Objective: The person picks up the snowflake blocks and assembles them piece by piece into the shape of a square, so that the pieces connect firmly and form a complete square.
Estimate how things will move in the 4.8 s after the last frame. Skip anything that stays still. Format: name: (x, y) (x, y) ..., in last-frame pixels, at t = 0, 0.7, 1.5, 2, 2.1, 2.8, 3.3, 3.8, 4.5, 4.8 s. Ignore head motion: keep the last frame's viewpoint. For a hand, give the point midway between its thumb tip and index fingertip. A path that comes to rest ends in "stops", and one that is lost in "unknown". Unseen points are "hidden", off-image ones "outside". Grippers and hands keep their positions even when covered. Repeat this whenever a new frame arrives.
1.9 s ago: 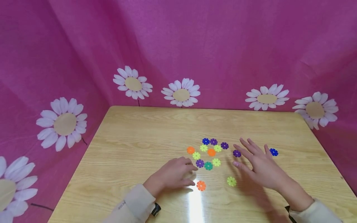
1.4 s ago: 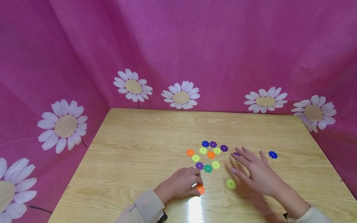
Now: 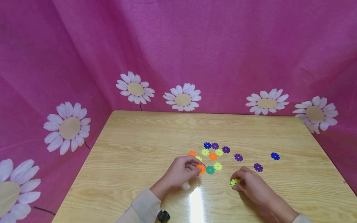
yellow-green snowflake block: (234, 182) (222, 167) (215, 166) (213, 167) (213, 167) (208, 164) stops
right hand: (231, 180) (224, 166) (219, 166) (216, 168) (215, 168) (221, 161) (216, 164) (219, 162) (221, 158) (220, 159)

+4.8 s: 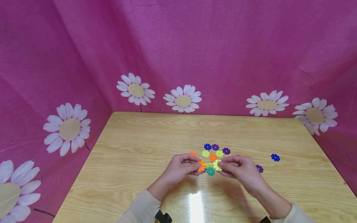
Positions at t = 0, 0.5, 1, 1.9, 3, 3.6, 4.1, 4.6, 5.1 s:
orange snowflake block: (201, 166) (202, 167) (203, 168) (199, 177) (194, 176) (194, 176) (193, 175) stops
yellow-green snowflake block: (209, 164) (208, 166) (209, 167) (203, 171) (198, 169) stops
yellow-green snowflake block: (218, 165) (216, 167) (216, 168) (208, 167) (201, 164) stops
green snowflake block: (211, 172) (211, 172) (211, 172) (211, 172) (211, 170) (210, 159) (209, 159) (207, 158) (206, 158)
left hand: (202, 161) (203, 163) (203, 163) (210, 162) (203, 160) stops
right hand: (221, 160) (218, 162) (218, 164) (213, 156) (211, 167) (212, 157) (210, 156) stops

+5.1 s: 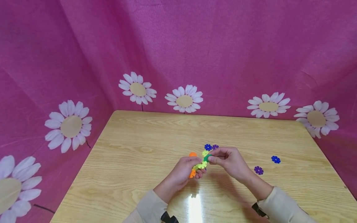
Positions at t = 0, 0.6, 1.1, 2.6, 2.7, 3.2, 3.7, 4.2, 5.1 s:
orange snowflake block: (192, 173) (192, 176) (192, 176) (191, 180) (191, 181) (188, 179) (187, 180) stops
yellow-green snowflake block: (197, 168) (197, 170) (196, 170) (195, 175) (196, 175) (193, 174) (192, 175) stops
yellow-green snowflake block: (202, 165) (203, 167) (202, 167) (202, 170) (202, 170) (199, 170) (197, 171) stops
green snowflake block: (206, 159) (207, 161) (205, 161) (205, 164) (205, 163) (205, 164) (203, 165) stops

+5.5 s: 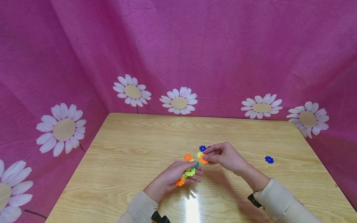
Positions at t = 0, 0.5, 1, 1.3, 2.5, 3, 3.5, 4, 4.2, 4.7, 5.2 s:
orange snowflake block: (180, 181) (181, 182) (180, 182) (179, 183) (181, 190) (179, 187) stops
yellow-green snowflake block: (185, 176) (186, 176) (186, 177) (185, 177) (186, 183) (184, 181) (182, 181) stops
green snowflake block: (196, 165) (197, 167) hidden hidden (194, 172) (190, 168) (188, 169) stops
orange snowflake block: (204, 159) (203, 161) (203, 163) (202, 164) (199, 166) (195, 162) (193, 162) stops
left hand: (201, 164) (202, 164) (202, 165) (201, 166) (204, 161) (199, 159) (196, 160) stops
right hand: (205, 155) (204, 157) (203, 159) (202, 160) (198, 159) (203, 153) (216, 156) (215, 156) (215, 156) (214, 155) (212, 153)

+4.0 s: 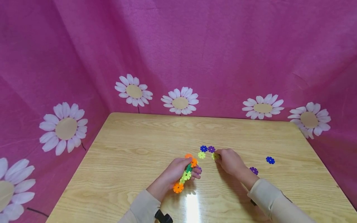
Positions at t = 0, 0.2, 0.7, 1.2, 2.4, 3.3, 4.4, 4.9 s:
orange snowflake block: (178, 187) (178, 187) (177, 188) (178, 187) (178, 186) (181, 186) (185, 190) (187, 193)
yellow-green snowflake block: (182, 180) (182, 181) (182, 180) (181, 180) (182, 179) (184, 179) (186, 182) (188, 186)
yellow-green snowflake block: (215, 156) (215, 156) (214, 156) (212, 155) (201, 160) (199, 162) stops
right hand: (216, 156) (216, 156) (215, 155) (213, 153) (204, 160) (202, 162) (200, 161) (199, 161)

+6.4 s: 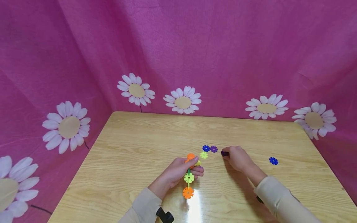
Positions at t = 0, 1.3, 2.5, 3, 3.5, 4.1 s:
purple snowflake block: (225, 153) (218, 154) (207, 162) (205, 163) stops
right hand: (223, 153) (219, 152) (209, 159) (207, 159) stops

